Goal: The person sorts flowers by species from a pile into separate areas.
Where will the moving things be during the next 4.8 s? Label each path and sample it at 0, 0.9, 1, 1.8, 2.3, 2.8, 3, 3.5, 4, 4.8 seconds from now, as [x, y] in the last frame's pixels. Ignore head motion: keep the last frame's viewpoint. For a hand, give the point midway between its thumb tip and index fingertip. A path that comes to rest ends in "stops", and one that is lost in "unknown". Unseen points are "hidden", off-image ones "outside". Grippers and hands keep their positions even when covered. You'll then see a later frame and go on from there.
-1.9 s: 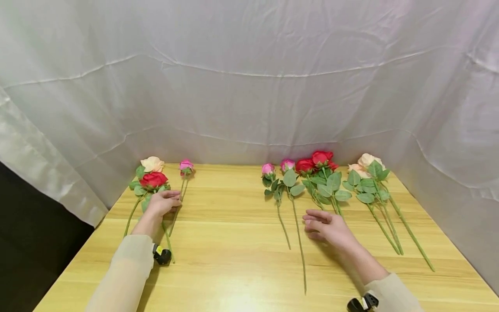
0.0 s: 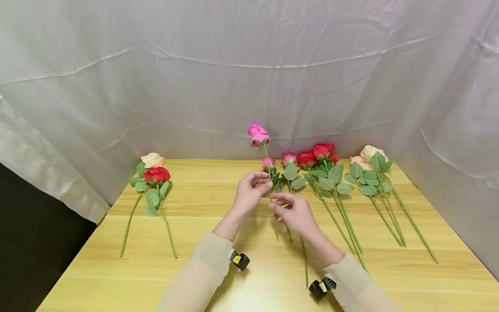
pink rose: [267, 159] [287, 154] [289, 158] [285, 182] stops
red rose: [158, 197] [158, 197] [158, 197] [158, 197] [158, 197] [158, 200] [159, 199] [159, 198] [160, 201] [182, 183]
left hand: [272, 179] [247, 165] [241, 164] [180, 172] [159, 188] [159, 198] [160, 197] [161, 197] [161, 196] [180, 178]
right hand: [272, 200] [288, 193] [289, 195] [290, 208] [291, 210] [290, 211] [290, 211] [290, 211] [290, 208] [308, 179]

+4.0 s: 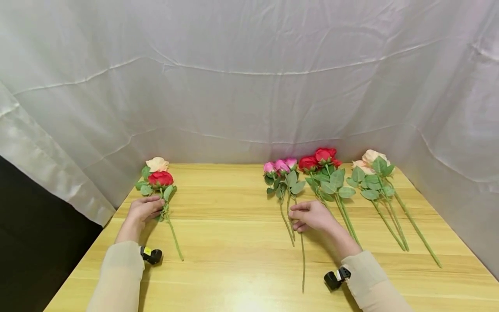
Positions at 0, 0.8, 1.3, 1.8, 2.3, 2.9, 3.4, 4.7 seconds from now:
red rose: [165, 201] [184, 183] [224, 174] [256, 174] [268, 179] [271, 180] [287, 171] [350, 186]
left hand: [165, 200] [183, 182] [221, 171] [253, 171] [267, 176] [269, 176] [266, 169] [162, 177]
right hand: [291, 212] [309, 182] [302, 183] [282, 194] [275, 205] [276, 206] [293, 195] [358, 206]

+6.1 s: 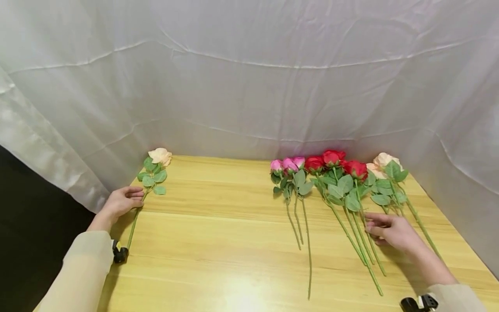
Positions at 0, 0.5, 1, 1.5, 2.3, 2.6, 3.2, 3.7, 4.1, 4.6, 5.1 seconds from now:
peach rose: [153, 182] [155, 182] [158, 181] [162, 173] [214, 163] [232, 163] [270, 163] [274, 165] [279, 166] [298, 163] [344, 164]
left hand: [145, 196] [145, 197] [146, 196] [156, 186] [211, 182] [231, 182] [270, 183] [277, 182] [282, 183] [297, 186] [297, 195]
right hand: [368, 221] [366, 220] [370, 218] [370, 208] [324, 198] [305, 201] [279, 210] [279, 212] [284, 211] [302, 209] [344, 212]

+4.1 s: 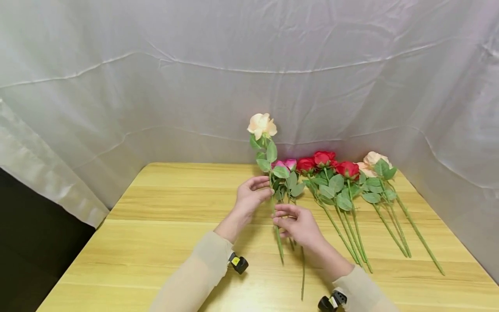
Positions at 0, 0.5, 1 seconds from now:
peach rose: [269, 168] [287, 164] [332, 164]
left hand: [273, 185] [287, 187] [289, 197]
right hand: [276, 213] [293, 210] [335, 211]

